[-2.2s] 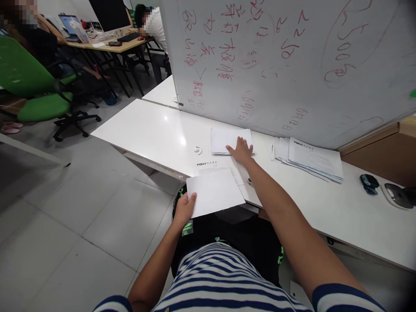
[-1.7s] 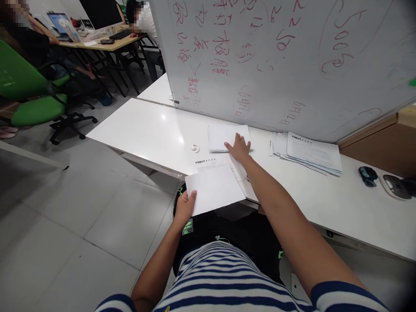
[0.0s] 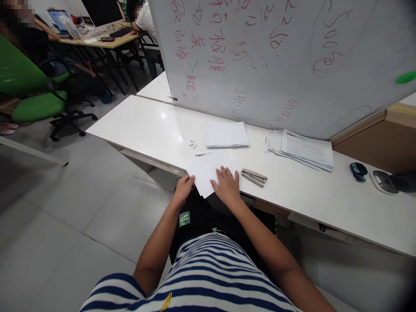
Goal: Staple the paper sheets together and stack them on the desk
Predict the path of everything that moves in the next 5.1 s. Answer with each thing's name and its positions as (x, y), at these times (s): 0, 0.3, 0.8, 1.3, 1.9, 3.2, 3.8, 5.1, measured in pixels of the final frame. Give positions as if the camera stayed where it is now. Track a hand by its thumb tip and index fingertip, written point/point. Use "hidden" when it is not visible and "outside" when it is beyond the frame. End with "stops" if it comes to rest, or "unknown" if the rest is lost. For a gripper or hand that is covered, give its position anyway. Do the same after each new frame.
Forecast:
set of white letterhead sheets: (209, 176) (206, 178) (201, 185) (203, 181) (235, 172) (228, 169) (236, 174) (238, 174)
left hand: (197, 174)/(197, 180) (192, 181)/(189, 188) (185, 189)/(184, 195) (189, 188)/(187, 186) (214, 168)/(211, 166) (219, 163)/(217, 154) (225, 170)/(222, 166) (227, 172)/(226, 170)
right hand: (213, 180)/(215, 169) (219, 180)/(220, 173) (222, 185)/(225, 174) (224, 187)/(231, 172) (254, 184)/(250, 179) (247, 185)/(243, 179) (246, 182)/(244, 175) (247, 186)/(244, 184)

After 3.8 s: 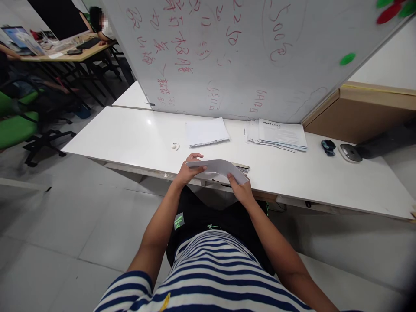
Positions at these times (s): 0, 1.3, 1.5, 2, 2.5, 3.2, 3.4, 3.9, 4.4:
set of white letterhead sheets: (218, 169) (220, 169) (219, 167) (221, 165) (223, 163) (224, 166) (232, 165) (283, 200) (271, 202)
left hand: (206, 167)/(204, 163) (208, 168)/(208, 167) (209, 167)/(208, 165) (211, 164)/(211, 165) (212, 164)/(212, 165) (213, 164)/(213, 165) (224, 165)/(224, 163) (241, 172)/(240, 163) (236, 172)/(237, 166)
right hand: (228, 175)/(227, 169) (230, 179)/(228, 178) (230, 176)/(227, 174) (230, 172)/(228, 171) (230, 172)/(229, 170) (232, 173)/(230, 171) (245, 178)/(242, 174) (290, 209)/(290, 204) (281, 208)/(280, 205)

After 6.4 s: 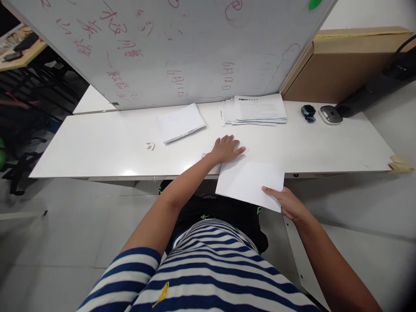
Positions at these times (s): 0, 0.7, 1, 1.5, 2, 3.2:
beige metal stapler: (209, 156) (210, 156) (211, 157) (220, 158) (215, 156) (217, 158)
left hand: (245, 148)/(239, 144) (246, 151)/(239, 144) (243, 145)/(240, 143) (238, 134)/(240, 141) (243, 144)/(238, 143) (227, 124)/(236, 132)

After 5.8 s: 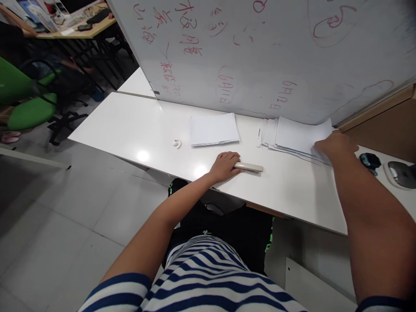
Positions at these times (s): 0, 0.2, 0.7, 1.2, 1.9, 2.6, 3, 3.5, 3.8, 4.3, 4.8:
blank white sheet: (214, 129) (214, 129) (214, 129) (214, 129) (214, 129) (212, 130) (212, 132) (212, 137) (208, 146) (190, 178) (192, 184)
left hand: (242, 170)/(240, 165) (242, 170)/(240, 165) (242, 170)/(240, 164) (242, 169)/(241, 164) (242, 170)/(239, 163) (242, 170)/(238, 164) (242, 170)/(239, 164) (245, 171)/(239, 161) (218, 158)/(219, 150) (187, 185)/(187, 179) (189, 191)/(188, 185)

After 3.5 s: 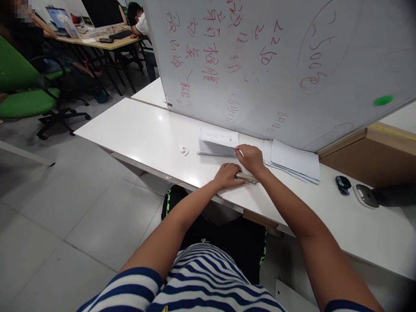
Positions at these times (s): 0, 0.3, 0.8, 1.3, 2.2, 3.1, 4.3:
blank white sheet: (219, 148) (217, 155) (196, 183) (198, 189) (198, 189) (202, 187) (181, 178)
printed sheets with QR code: (221, 137) (221, 137) (221, 137) (221, 137) (217, 145) (213, 149) (213, 186)
left hand: (247, 180)/(242, 172) (227, 165)/(226, 159) (194, 189)/(192, 184) (194, 195)/(192, 190) (196, 194)/(192, 188) (199, 193)/(196, 188) (186, 169)/(191, 167)
right hand: (238, 150)/(236, 150) (238, 164)/(235, 165) (216, 159)/(215, 151) (225, 157)/(218, 152) (227, 160)/(222, 159) (225, 161)/(225, 160) (230, 207)/(222, 208)

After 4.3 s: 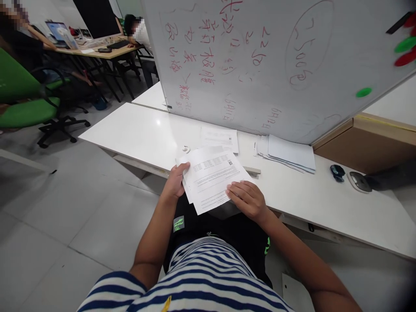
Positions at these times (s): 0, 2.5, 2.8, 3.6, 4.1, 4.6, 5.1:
blank white sheet: (185, 173) hidden (203, 133) (220, 136) (220, 140) stops
printed sheets with QR code: (216, 178) (213, 178) (215, 180) (215, 179) (216, 182) (212, 204) (226, 200)
right hand: (232, 194)/(225, 195) (214, 201)/(216, 182) (224, 203)/(227, 187) (275, 242)/(283, 231) (236, 192)/(231, 199) (233, 209)/(232, 207) (249, 212)/(245, 212)

